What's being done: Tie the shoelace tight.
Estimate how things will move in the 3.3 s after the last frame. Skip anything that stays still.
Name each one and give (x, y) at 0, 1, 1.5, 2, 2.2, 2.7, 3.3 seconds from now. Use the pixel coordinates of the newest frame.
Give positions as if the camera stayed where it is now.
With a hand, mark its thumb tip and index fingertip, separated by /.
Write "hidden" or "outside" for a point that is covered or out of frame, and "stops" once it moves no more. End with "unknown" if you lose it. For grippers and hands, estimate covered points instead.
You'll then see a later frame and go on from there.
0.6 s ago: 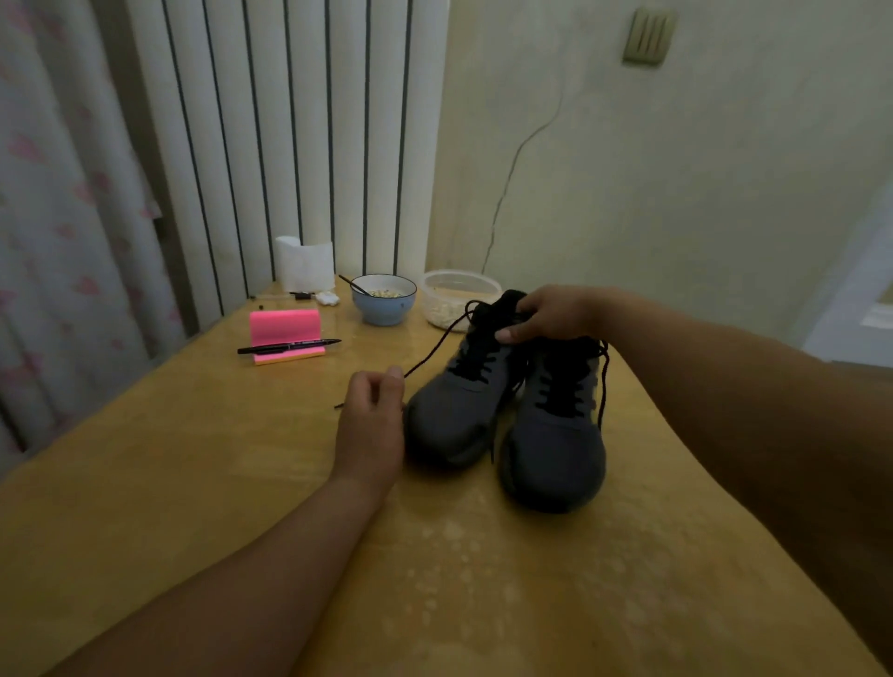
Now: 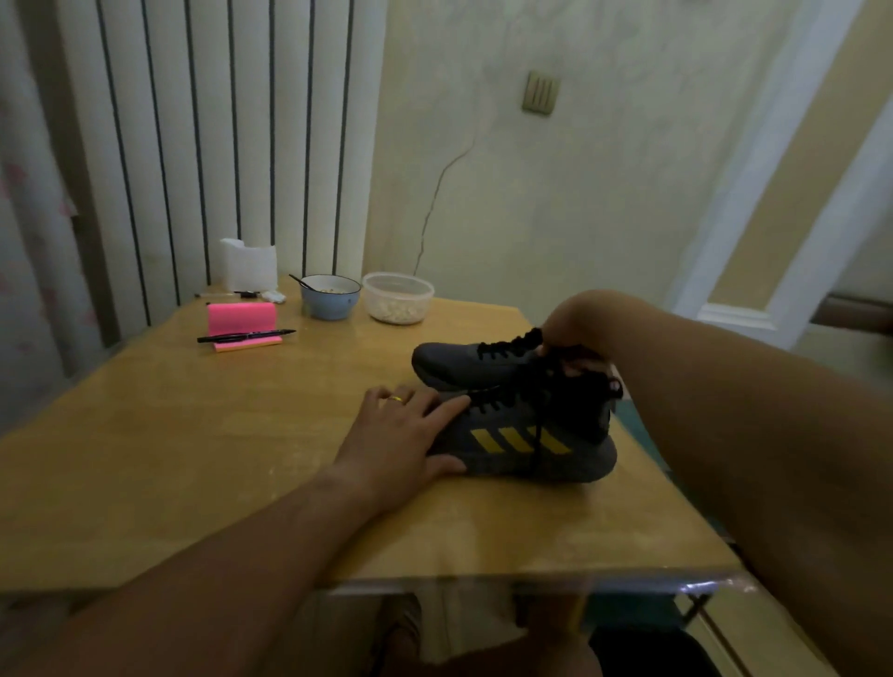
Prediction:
gray sneaker with black laces: (481, 363) (545, 398) (546, 378) (786, 387) (751, 402) (681, 412) (682, 411)
gray sneaker with black laces: (523, 436) (485, 394) (486, 373) (721, 370) (700, 389) (628, 398) (630, 397)
left hand: (465, 452)/(461, 388) (514, 433)/(455, 354) (509, 415)/(469, 350) (761, 408)/(707, 349) (731, 421)/(685, 372) (646, 431)/(606, 397) (655, 436)/(604, 399)
right hand: (546, 352)/(559, 363) (544, 420)/(567, 373) (516, 405)/(566, 362) (751, 401)/(769, 378) (726, 413)/(743, 396) (664, 436)/(693, 412) (667, 436)/(693, 422)

